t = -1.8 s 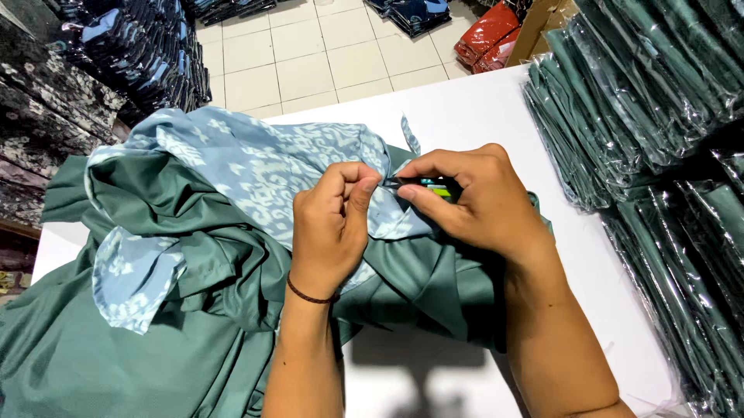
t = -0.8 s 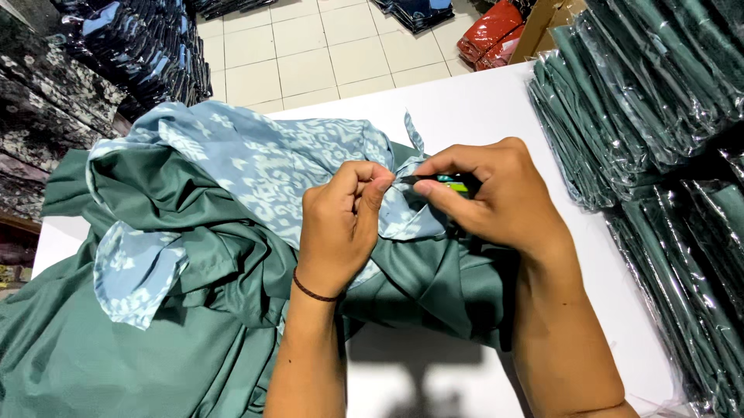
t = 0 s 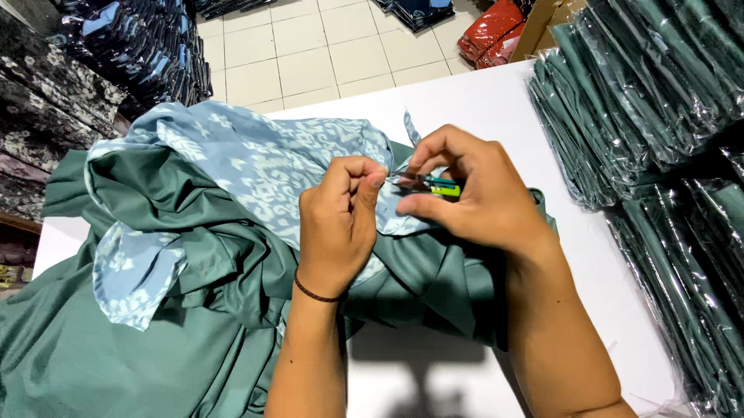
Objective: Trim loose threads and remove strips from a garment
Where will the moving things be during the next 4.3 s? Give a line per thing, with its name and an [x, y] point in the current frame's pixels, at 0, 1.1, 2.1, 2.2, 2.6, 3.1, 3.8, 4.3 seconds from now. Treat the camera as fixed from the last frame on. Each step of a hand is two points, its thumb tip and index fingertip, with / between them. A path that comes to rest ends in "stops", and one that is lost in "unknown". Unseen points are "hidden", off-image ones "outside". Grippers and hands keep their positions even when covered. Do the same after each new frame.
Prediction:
green-handled thread snips: [434, 185] [434, 186] [458, 197] [460, 194] [406, 204] [461, 142] [444, 182] [488, 149]
left hand: [375, 176]/[375, 174] [376, 166]/[385, 168] [411, 192]/[415, 198] [408, 189]/[412, 198] [355, 163]/[363, 168] [349, 166]/[354, 173] [366, 186]/[355, 172] [420, 236]/[417, 191]
right hand: [395, 208]/[414, 168] [389, 209]/[399, 185] [423, 208]/[428, 209] [425, 203]/[429, 204] [370, 237]/[395, 192] [437, 134]/[426, 129] [411, 190]/[409, 187] [447, 170]/[461, 162]

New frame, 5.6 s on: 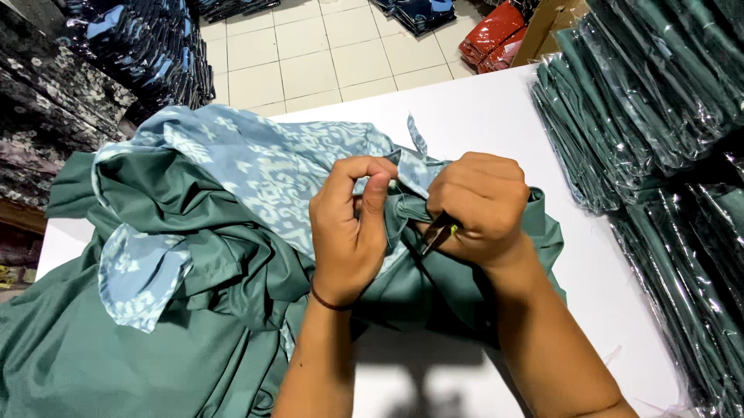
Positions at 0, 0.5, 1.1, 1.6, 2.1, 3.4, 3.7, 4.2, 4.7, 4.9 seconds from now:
green dress with light blue patterned panels: [265, 225] [263, 223] [266, 223] [266, 223] [255, 223] [263, 192] [269, 237] [276, 281] [277, 335] [293, 352]
green-handled thread snips: [438, 233] [443, 197] [434, 215] [447, 219] [470, 197] [493, 185] [460, 171] [456, 157] [486, 193] [516, 201]
left hand: [376, 171]/[387, 177] [374, 187]/[374, 184] [388, 193]/[387, 192] [374, 179]/[374, 180] [324, 194]/[358, 168] [310, 179]/[306, 232] [363, 183]/[357, 209] [474, 309]/[436, 326] [433, 271]/[432, 271] outside
right hand: [397, 203]/[433, 219] [438, 217]/[403, 180] [410, 222]/[403, 213] [406, 211]/[412, 220] [427, 208]/[433, 185] [445, 188]/[465, 194] [431, 177]/[425, 176] [421, 155]/[430, 164] [454, 193]/[459, 210] [473, 200]/[482, 220]

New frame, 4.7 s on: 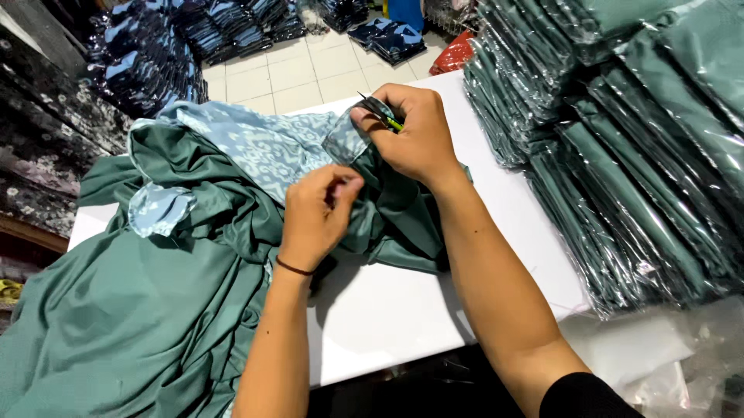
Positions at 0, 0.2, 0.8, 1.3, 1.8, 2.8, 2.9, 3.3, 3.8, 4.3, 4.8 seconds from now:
green dress with light blue patterned panels: [256, 209] [265, 214] [253, 212] [245, 197] [240, 189] stops
green-handled thread snips: [381, 113] [395, 112] [360, 116] [441, 108] [411, 117] [412, 128] [409, 132] [407, 145] [392, 137] [384, 161] [388, 165]
left hand: [362, 179]/[363, 181] [422, 299]/[429, 286] [367, 218]/[371, 233] [332, 166]/[336, 190] [352, 179]/[343, 174] [364, 164]/[354, 150] [362, 161]/[358, 150] [352, 163]/[357, 157] [316, 136]/[329, 144] [334, 147]/[339, 149] [335, 149]/[340, 150]
right hand: [363, 115]/[366, 124] [371, 114]/[376, 125] [352, 124]/[337, 124] [416, 94]/[399, 98] [375, 125]/[386, 117] [386, 143]/[382, 137] [384, 146]/[381, 141] [375, 153]/[378, 142] [360, 156]/[366, 140] [363, 163]/[352, 151] [365, 163]/[361, 155]

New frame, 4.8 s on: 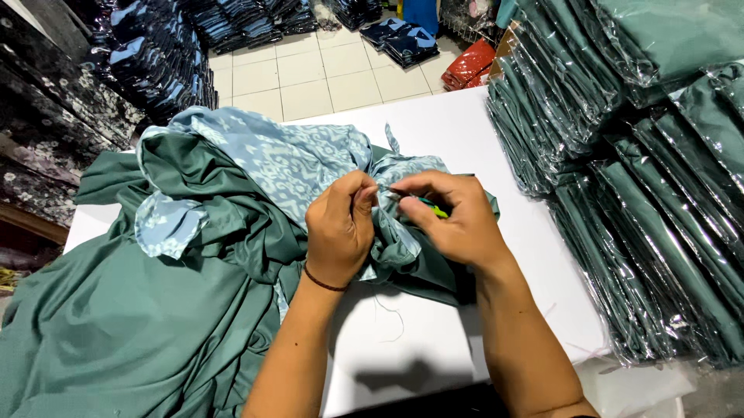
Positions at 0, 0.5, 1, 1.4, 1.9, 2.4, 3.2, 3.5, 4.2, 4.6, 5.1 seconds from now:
green-handled thread snips: [423, 204] [437, 217] [434, 224] [441, 225] [429, 208] [420, 208] [434, 213] [435, 218] [438, 221] [437, 222] [432, 223]
left hand: [368, 185]/[373, 185] [392, 214]/[392, 214] [391, 214]/[391, 222] [390, 219]/[388, 223] [377, 197]/[381, 207] [366, 190]/[376, 198] [384, 199]/[389, 206] [386, 205]/[391, 214] [396, 221]/[397, 228] [398, 215]/[397, 222] [386, 197]/[387, 208]
right hand: [399, 200]/[394, 190] [402, 221]/[405, 208] [395, 229]/[405, 220] [402, 228]/[408, 216] [392, 207]/[400, 201] [387, 217]/[395, 206] [406, 210]/[404, 210] [410, 218]/[409, 217] [411, 228]/[414, 232] [409, 229]/[413, 231] [402, 235]/[407, 203]

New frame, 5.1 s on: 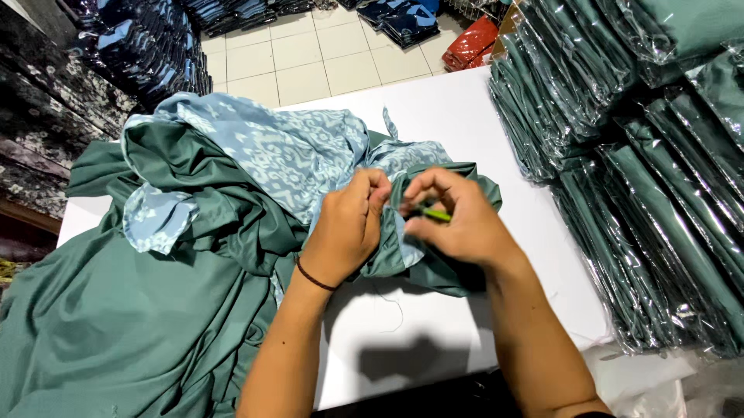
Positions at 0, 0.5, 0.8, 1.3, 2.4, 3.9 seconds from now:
green-handled thread snips: [431, 212] [448, 182] [441, 129] [431, 162] [408, 193] [399, 191]
left hand: [382, 187]/[384, 197] [392, 191]/[377, 200] [411, 251]/[397, 249] [333, 155]/[345, 172] [379, 181]/[379, 185] [356, 150]/[357, 158]
right hand: [400, 226]/[405, 192] [415, 184]/[420, 168] [416, 148]/[425, 139] [415, 177]/[415, 158] [377, 192]/[386, 186] [362, 203]/[368, 184]

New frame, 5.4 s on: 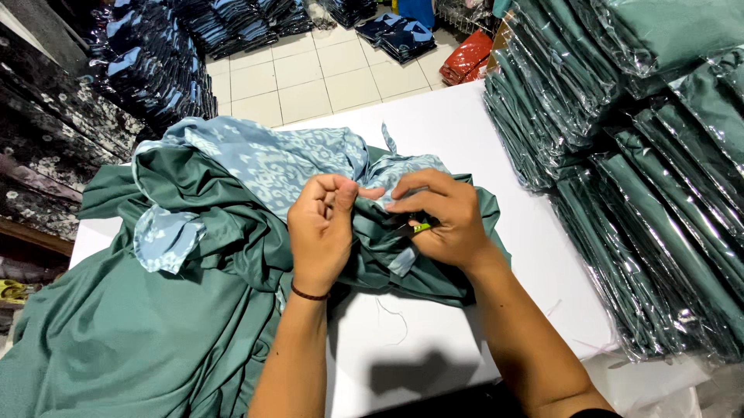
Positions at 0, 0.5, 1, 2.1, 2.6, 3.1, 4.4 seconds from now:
green-handled thread snips: [416, 226] [413, 201] [416, 199] [428, 167] [428, 178] [442, 172] [418, 213]
left hand: [353, 179]/[359, 187] [374, 189]/[371, 196] [375, 187]/[374, 195] [405, 253]/[386, 251] [400, 209]/[389, 198] [395, 205]/[401, 200] [367, 200]/[372, 200]
right hand: [389, 211]/[388, 209] [391, 199]/[386, 194] [388, 201]/[390, 202] [407, 166]/[412, 169] [407, 175]/[410, 176] [410, 181]/[420, 176] [389, 213]/[384, 212]

